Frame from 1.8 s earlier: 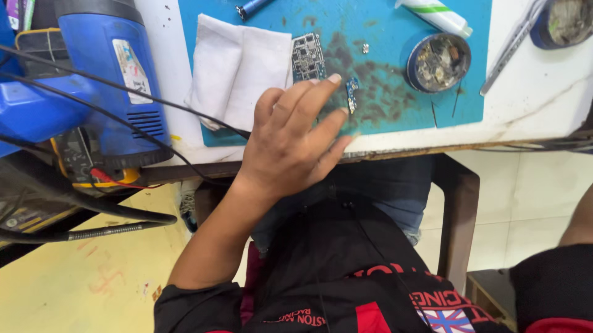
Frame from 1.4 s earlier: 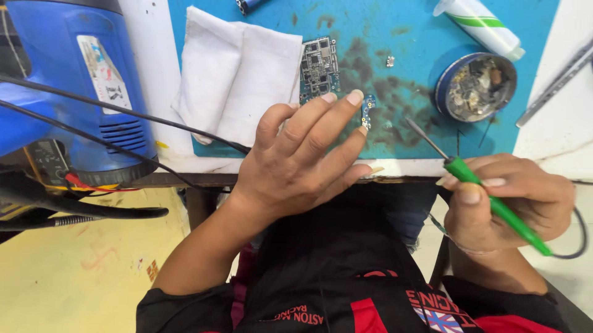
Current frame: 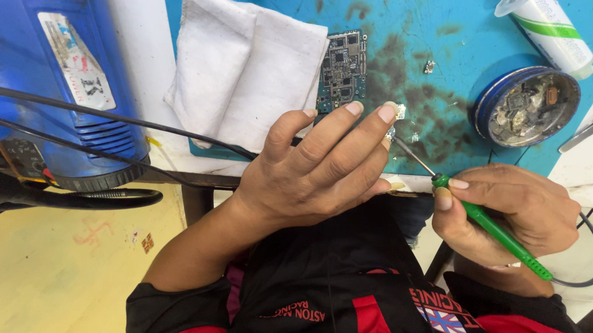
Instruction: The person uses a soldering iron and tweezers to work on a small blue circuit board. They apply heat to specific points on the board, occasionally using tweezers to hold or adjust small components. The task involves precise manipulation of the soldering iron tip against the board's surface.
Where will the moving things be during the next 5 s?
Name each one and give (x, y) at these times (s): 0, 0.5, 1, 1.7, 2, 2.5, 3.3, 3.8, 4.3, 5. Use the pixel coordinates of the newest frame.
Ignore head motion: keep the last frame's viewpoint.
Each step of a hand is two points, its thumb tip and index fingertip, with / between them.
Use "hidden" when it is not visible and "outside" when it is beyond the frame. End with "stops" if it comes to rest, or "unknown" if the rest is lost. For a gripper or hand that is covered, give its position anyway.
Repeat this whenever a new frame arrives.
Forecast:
green-handled soldering iron: (473, 211) (519, 218) (591, 192) outside (502, 211) (472, 212) (473, 210) (473, 211) (475, 211) (476, 207)
left hand: (381, 177)/(372, 143) (383, 176)/(378, 137) (396, 177)/(383, 141) (391, 176)/(383, 140) (389, 174)/(381, 137) (389, 175)/(380, 135) (388, 175)/(374, 137) (389, 173)/(375, 136) (388, 172)/(380, 134) (389, 173)/(382, 135)
right hand: (440, 186)/(457, 177) (489, 193)/(516, 185) (572, 172)/(586, 173) (577, 184)/(576, 182) (477, 191)/(501, 180) (446, 183)/(475, 181) (446, 183)/(471, 181) (445, 184)/(474, 182) (447, 178)/(474, 178) (448, 178)/(476, 177)

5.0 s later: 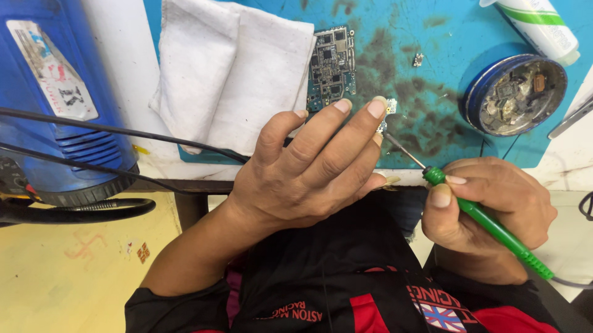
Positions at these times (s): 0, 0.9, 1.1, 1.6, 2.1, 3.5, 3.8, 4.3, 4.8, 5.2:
green-handled soldering iron: (466, 205) (463, 207) (464, 207) (462, 205) (461, 205) (465, 206) (476, 203) (500, 198) (489, 199) (486, 198)
right hand: (438, 176)/(466, 175) (436, 174)/(462, 175) (433, 173)/(461, 174) (431, 174)/(459, 175) (432, 171)/(460, 174) (437, 178)/(464, 175) (451, 179)/(474, 174) (477, 187)/(486, 177) (461, 184)/(472, 173) (457, 177)/(476, 164)

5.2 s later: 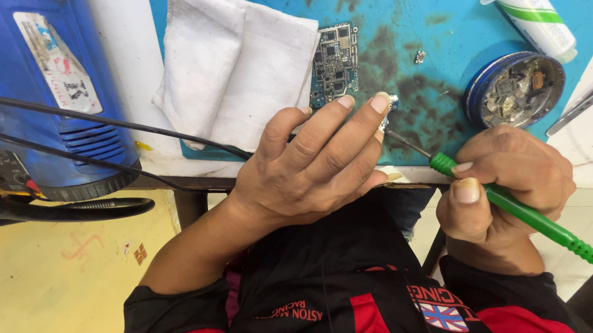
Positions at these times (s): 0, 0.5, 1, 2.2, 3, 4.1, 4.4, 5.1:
left hand: (382, 169)/(365, 135) (383, 168)/(367, 134) (383, 168)/(367, 134) (382, 166)/(368, 133) (382, 167)/(370, 131) (386, 183)/(384, 145) stops
right hand: (463, 172)/(481, 160) (472, 172)/(480, 163) (469, 171)/(477, 163) (470, 165)/(479, 163) (471, 167)/(480, 162) outside outside outside

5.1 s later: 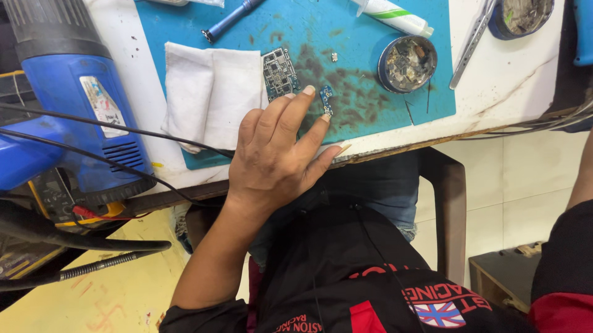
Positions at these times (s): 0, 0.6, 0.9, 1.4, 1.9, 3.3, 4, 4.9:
curved metal tweezers: (473, 43) (481, 36) (471, 48) (492, 82) (474, 86) (457, 92) (456, 88) (368, 142)
right hand: (497, 91)/(504, 93) (475, 85)/(487, 72) (490, 79)/(493, 71) (477, 85)/(484, 74) (464, 106)/(473, 88) (444, 90)/(460, 86) (444, 91)/(455, 84) (363, 140)/(364, 133)

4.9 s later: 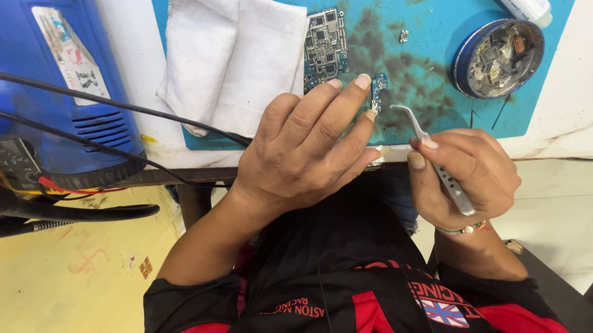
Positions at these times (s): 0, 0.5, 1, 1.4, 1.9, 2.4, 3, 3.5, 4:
curved metal tweezers: (435, 161) (428, 156) (417, 152) (410, 152) (407, 151) stops
right hand: (413, 143)/(421, 138) (415, 141)/(422, 135) (411, 141)/(415, 137) (405, 144)/(409, 144) (401, 145)/(405, 145) stops

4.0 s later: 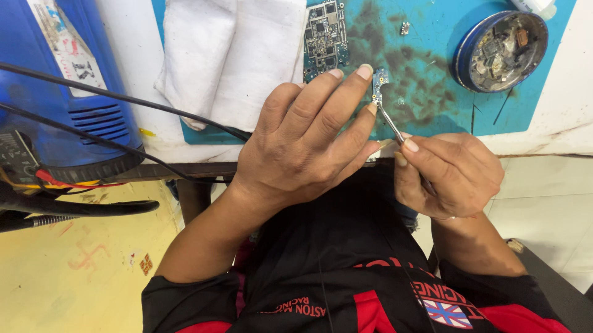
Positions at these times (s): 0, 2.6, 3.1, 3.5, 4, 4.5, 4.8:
curved metal tweezers: (408, 148) hidden (573, 60) stops
black-handled soldering iron: hidden hidden (532, 173) (467, 184) (456, 189) stops
left hand: (372, 139)/(360, 105) (303, 288)/(268, 276) (372, 146)/(373, 124) (375, 134)/(384, 108) (368, 128)/(377, 108) (371, 128)/(374, 111) (370, 127)/(371, 110)

